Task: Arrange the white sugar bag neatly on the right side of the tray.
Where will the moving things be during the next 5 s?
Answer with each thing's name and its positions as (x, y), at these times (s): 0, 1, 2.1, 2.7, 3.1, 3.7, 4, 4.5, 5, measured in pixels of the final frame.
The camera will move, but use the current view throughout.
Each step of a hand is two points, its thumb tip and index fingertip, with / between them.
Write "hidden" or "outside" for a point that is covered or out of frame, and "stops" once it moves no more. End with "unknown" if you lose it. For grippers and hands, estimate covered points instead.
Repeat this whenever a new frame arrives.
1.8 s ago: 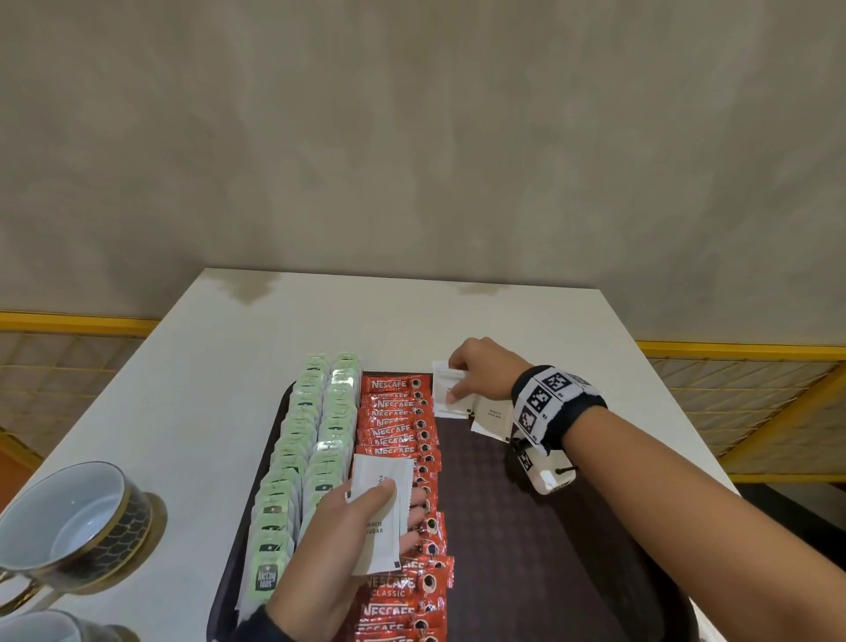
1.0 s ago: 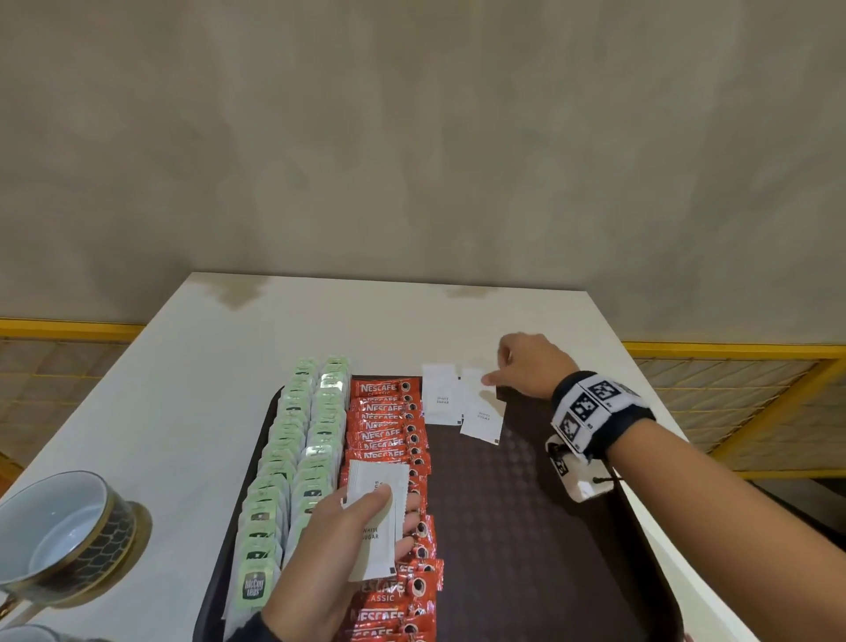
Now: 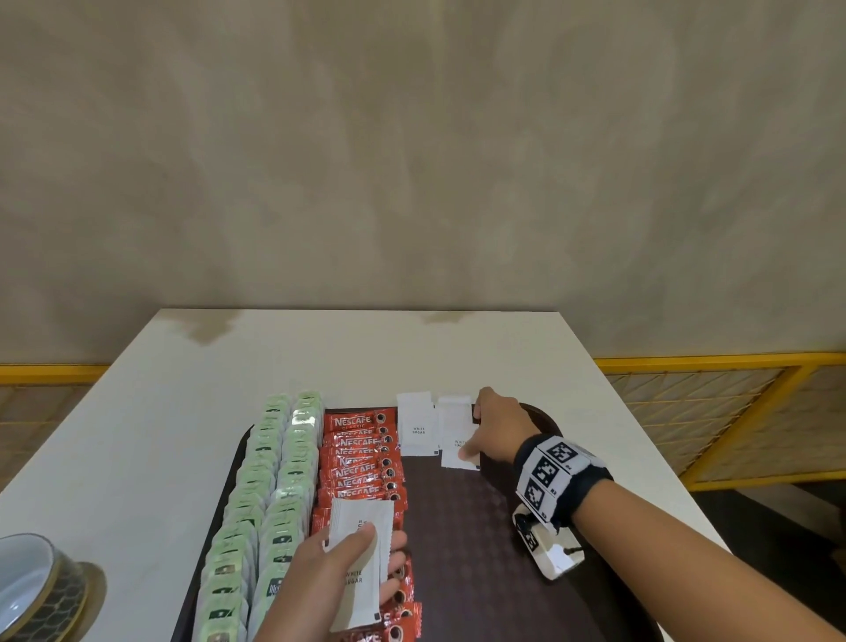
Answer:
white sugar packet: (460, 446) (452, 426) (450, 449) (450, 449) (450, 449) hidden hidden hidden hidden
small stack of white sugar packets: (360, 560) (360, 537) (404, 556) (394, 564) (373, 550) (316, 555) (325, 551) (326, 557) (317, 558)
white sugar packet: hidden hidden (488, 464) (455, 566) (453, 524) (425, 435) (417, 439) stops
white sugar packet: hidden hidden hidden (443, 554) (448, 516) (431, 428) (433, 428) (460, 433) (460, 450)
left hand: (383, 526)/(391, 537) (371, 513)/(393, 501) (407, 535)/(420, 506) (430, 562)/(428, 523) (393, 528)/(396, 512) (335, 525)/(340, 511) (344, 520)/(350, 511) (346, 528)/(351, 518) (339, 527)/(342, 516)
right hand: (461, 456)/(476, 419) (462, 436)/(471, 397) (509, 446)/(502, 451) (436, 541)/(449, 505) (453, 516)/(445, 497) (427, 430)/(435, 423) (431, 427)/(452, 416) (474, 440)/(482, 423) (433, 448)/(421, 401)

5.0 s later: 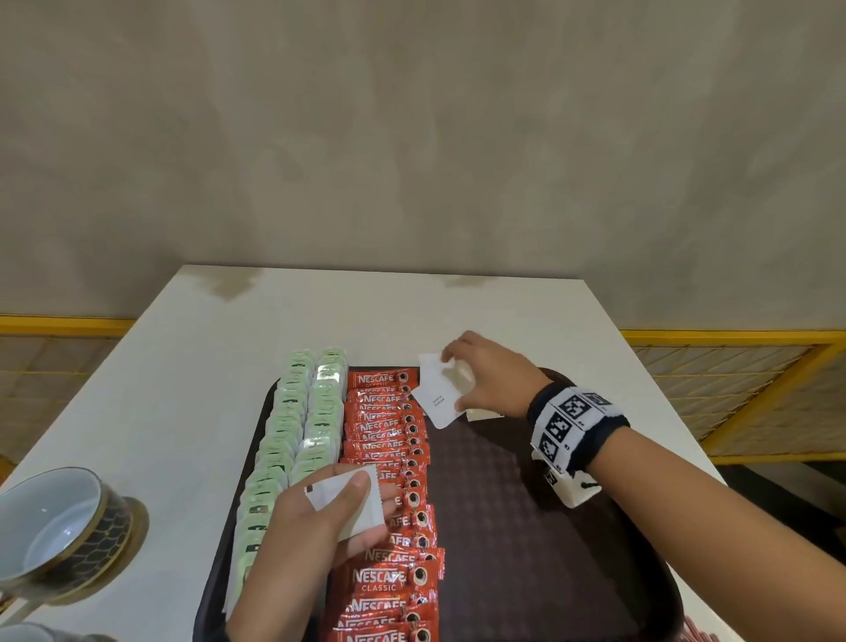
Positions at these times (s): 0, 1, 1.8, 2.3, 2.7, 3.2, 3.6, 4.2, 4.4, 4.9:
small stack of white sugar packets: (348, 502) (370, 484) hidden hidden hidden hidden hidden hidden hidden hidden
left hand: (368, 474)/(370, 465) (367, 473)/(386, 446) (348, 558)/(357, 546) outside outside outside outside outside outside outside
right hand: (455, 407)/(444, 361) (423, 396)/(428, 355) (464, 387)/(441, 380) (443, 391)/(434, 372) (492, 408)/(506, 388) (489, 403)/(503, 405) outside outside outside outside

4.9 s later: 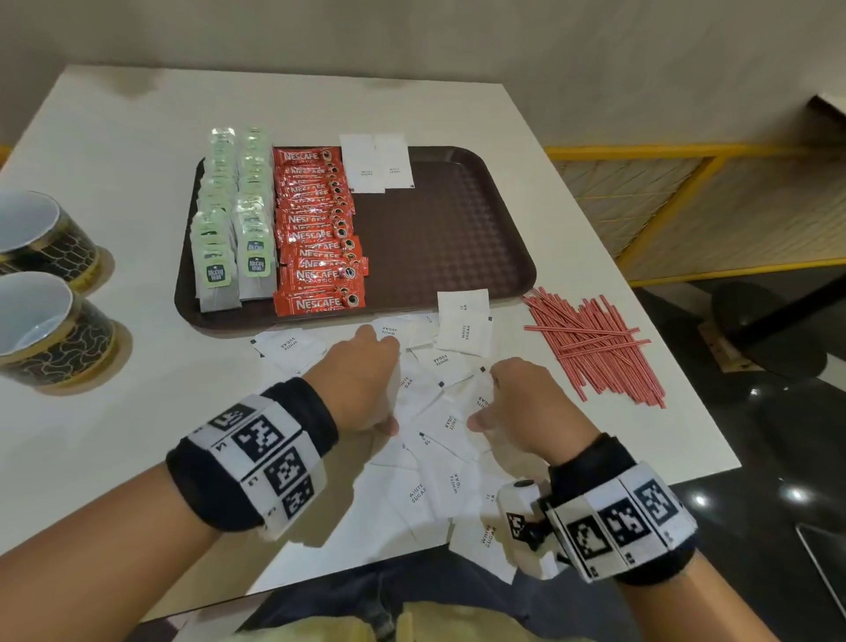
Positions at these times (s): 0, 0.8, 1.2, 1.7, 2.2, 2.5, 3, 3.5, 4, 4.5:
fanned bunch of white sugar packets: (407, 384) (394, 312) (415, 346) (381, 349) (351, 333) (337, 326) (315, 326) (307, 318) (323, 294) (313, 290)
few white sugar packets: (473, 397) (473, 294) (453, 301) hidden hidden hidden hidden hidden hidden hidden
small bunch of white sugar packets: hidden hidden hidden (494, 484) (491, 429) (430, 421) (403, 408) (442, 321) (354, 318) (352, 297)
left hand: (402, 430)/(385, 376) (392, 293)/(396, 285) (422, 265)/(460, 307) (407, 338)/(412, 321) (368, 312)/(366, 295) (354, 301)/(355, 283) (328, 299)/(331, 284) (312, 285)/(321, 271) (325, 260)/(348, 252) (318, 271)/(330, 244)
right hand: (467, 421)/(494, 404) (476, 303)/(458, 277) (445, 321)/(444, 304) (480, 507)/(491, 434) (493, 420)/(494, 426) (430, 443)/(425, 411) (401, 440)/(415, 409) (442, 336)/(427, 309) (356, 303)/(366, 268) (374, 308)/(381, 305)

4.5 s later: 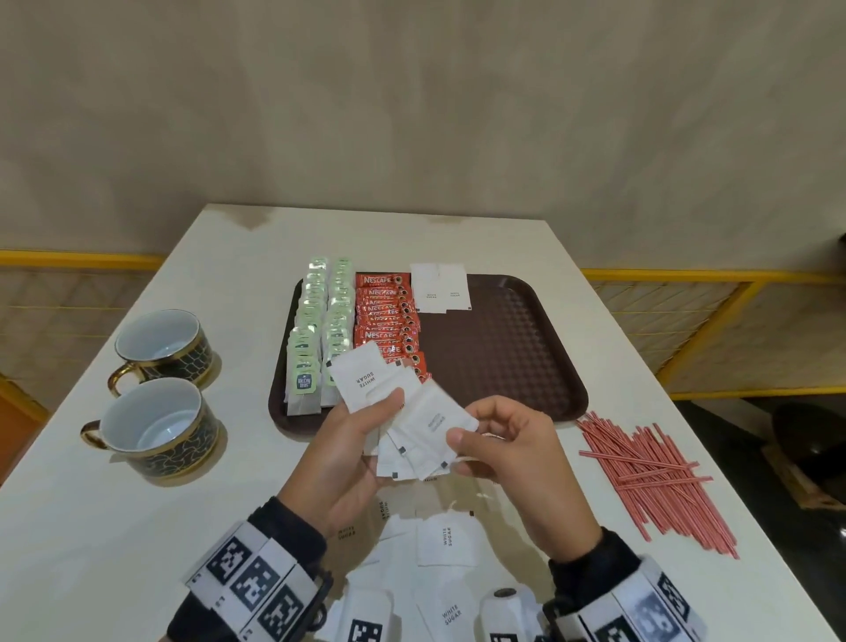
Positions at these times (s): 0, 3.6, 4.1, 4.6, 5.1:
fanned bunch of white sugar packets: (397, 412) hidden hidden (385, 322) (402, 301)
white sugar packet: hidden (459, 296) (459, 298) (458, 280) (455, 273)
right hand: (451, 433)/(456, 431) (469, 287)/(476, 278) (470, 298)/(471, 285) (463, 267)/(470, 270) (423, 311)/(430, 299)

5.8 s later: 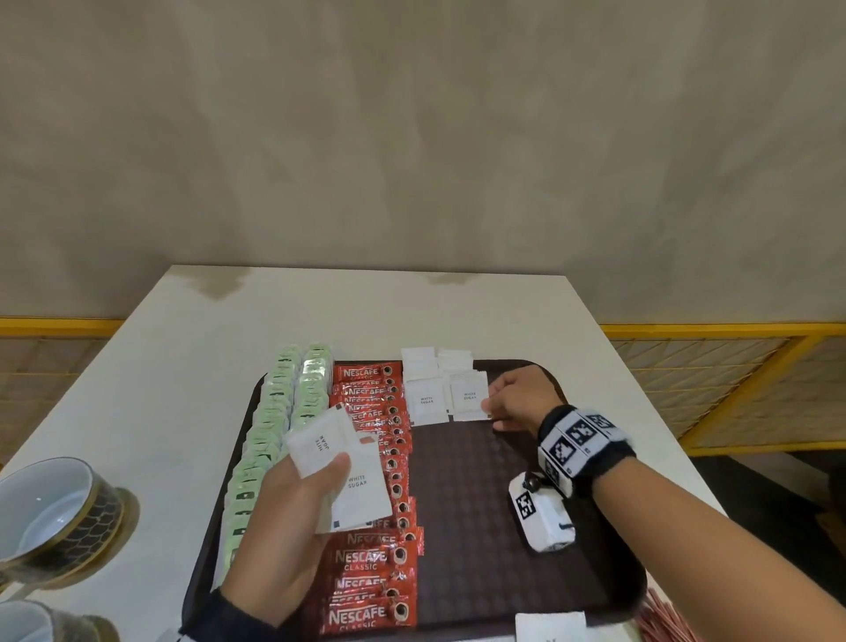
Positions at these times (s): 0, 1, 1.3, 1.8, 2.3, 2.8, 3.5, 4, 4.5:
fanned bunch of white sugar packets: (340, 471) (227, 500) (228, 503) (285, 492) (349, 508) (310, 505) (305, 504) (335, 500) (334, 499)
white sugar packet: hidden (342, 460) (331, 464) (377, 475) (387, 550) (434, 418) (424, 411) stops
white sugar packet: hidden (251, 498) (248, 493) (306, 488) (393, 515) (446, 417) (480, 411) (463, 408) (463, 408)
left hand: (353, 455)/(361, 431) (235, 469)/(238, 439) (232, 468)/(247, 440) (301, 466)/(300, 436) (374, 484)/(380, 463) (334, 471)/(341, 462) (333, 467)/(336, 458) (363, 466)/(365, 452) (363, 462)/(366, 452)
right hand: (488, 410)/(490, 402) (348, 469)/(360, 439) (346, 457)/(354, 435) (410, 412)/(404, 418) (408, 502)/(410, 485) (465, 410)/(457, 403) (489, 406)/(493, 391) (469, 391)/(480, 379) (492, 376)/(483, 381)

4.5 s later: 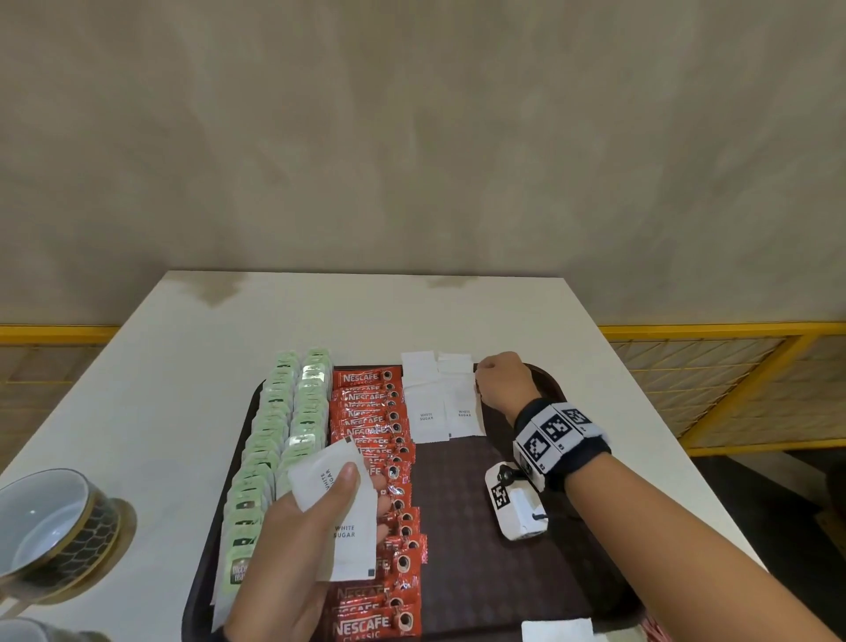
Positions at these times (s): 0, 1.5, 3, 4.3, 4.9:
fanned bunch of white sugar packets: (336, 508) (390, 493) (336, 502) (390, 488) (394, 501)
white sugar packet: hidden (443, 498) (443, 422) hidden (430, 443)
white sugar packet: hidden hidden hidden (394, 482) (466, 447)
left hand: (365, 471)/(368, 460) (397, 454)/(419, 442) (338, 467)/(361, 458) (397, 485)/(410, 455) (392, 486)/(408, 466)
right hand: (493, 380)/(484, 386) (464, 495)/(460, 509) (447, 428)/(461, 414) (420, 441)/(421, 447) (487, 436)/(488, 436)

